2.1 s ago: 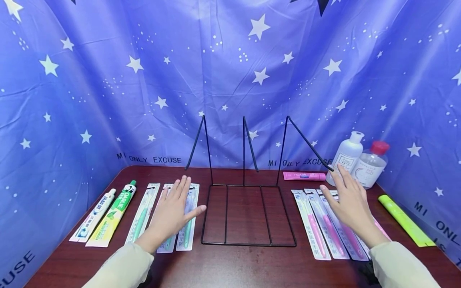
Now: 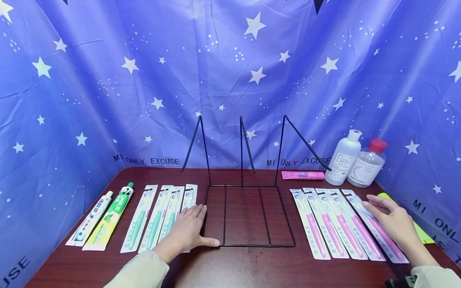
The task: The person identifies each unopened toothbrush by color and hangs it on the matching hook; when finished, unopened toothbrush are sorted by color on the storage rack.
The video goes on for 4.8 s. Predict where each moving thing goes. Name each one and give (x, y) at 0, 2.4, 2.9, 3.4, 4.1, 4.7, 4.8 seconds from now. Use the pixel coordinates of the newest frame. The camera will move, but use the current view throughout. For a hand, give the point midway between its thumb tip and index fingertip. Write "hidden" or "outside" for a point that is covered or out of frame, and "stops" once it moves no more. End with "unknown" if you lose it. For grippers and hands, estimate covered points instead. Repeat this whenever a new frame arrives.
packaged pink toothbrush: (373, 225) hidden hidden (378, 215) (362, 188) (336, 207) (333, 207)

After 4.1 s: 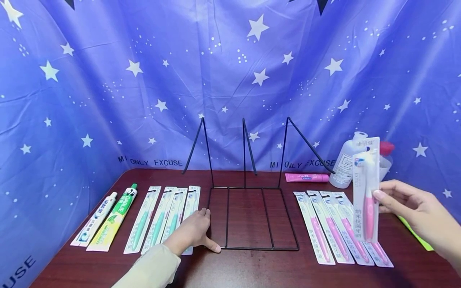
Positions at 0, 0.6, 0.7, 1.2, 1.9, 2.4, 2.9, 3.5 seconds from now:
packaged pink toothbrush: (367, 192) (339, 211) (336, 211) (334, 210) (314, 196) (300, 174) (291, 158) (289, 152)
right hand: (381, 196) (353, 216) (351, 216) (349, 217) (328, 198) (311, 175) (300, 158) (297, 154)

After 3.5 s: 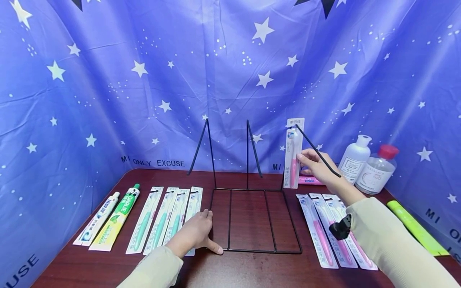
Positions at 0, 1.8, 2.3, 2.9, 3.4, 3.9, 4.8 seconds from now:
packaged pink toothbrush: hidden (364, 231) (366, 230) (373, 227) (381, 209) (370, 202) (338, 216)
right hand: (300, 156) (369, 226) (368, 226) (375, 221) (390, 207) (386, 208) (354, 220)

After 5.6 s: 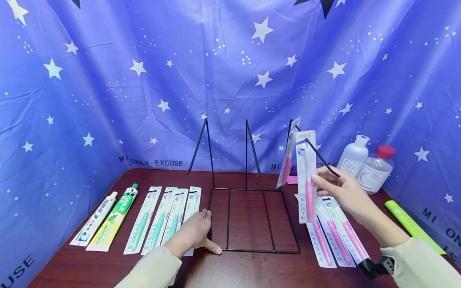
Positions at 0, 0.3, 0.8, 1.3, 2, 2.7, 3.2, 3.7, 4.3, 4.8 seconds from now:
packaged pink toothbrush: (307, 178) (298, 168) (294, 160) (294, 156) stops
packaged pink toothbrush: (347, 229) (347, 229) (347, 229) (347, 229) (347, 229) (347, 229) (351, 231) (349, 229) (350, 228) (359, 221)
right hand: (319, 179) (309, 168) (302, 161) (303, 161) (350, 175) (358, 215) (351, 219) (349, 220) (352, 220) (363, 212)

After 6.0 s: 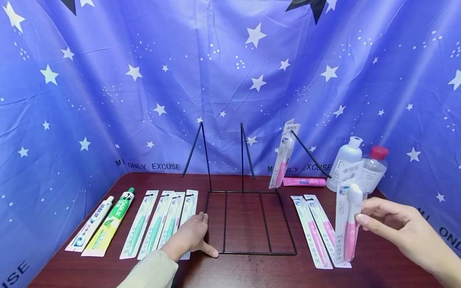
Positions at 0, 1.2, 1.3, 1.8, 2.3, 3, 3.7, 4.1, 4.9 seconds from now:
packaged pink toothbrush: (349, 213) (303, 183) (299, 179) (289, 165) (286, 161) stops
packaged pink toothbrush: (326, 230) (326, 230) (326, 230) (326, 230) (326, 230) (326, 230) (327, 230) (330, 229) (344, 223)
right hand: (363, 217) (315, 183) (312, 178) (300, 165) (313, 167) (331, 211) (330, 220) (332, 219) (350, 211)

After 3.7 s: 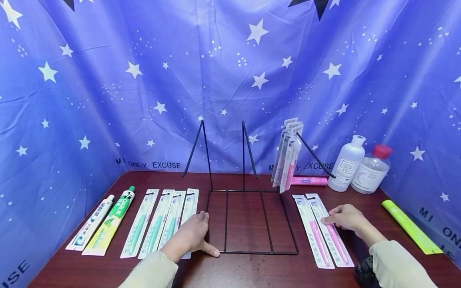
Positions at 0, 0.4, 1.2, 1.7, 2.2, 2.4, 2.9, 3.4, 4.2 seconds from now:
packaged pink toothbrush: (329, 230) (332, 229) (347, 223) (356, 206) (357, 211) (351, 217) (336, 219) (317, 200) (295, 169)
right hand: (332, 220) (334, 219) (353, 211) (369, 203) (370, 212) (366, 219) (350, 218) (328, 196) (306, 168)

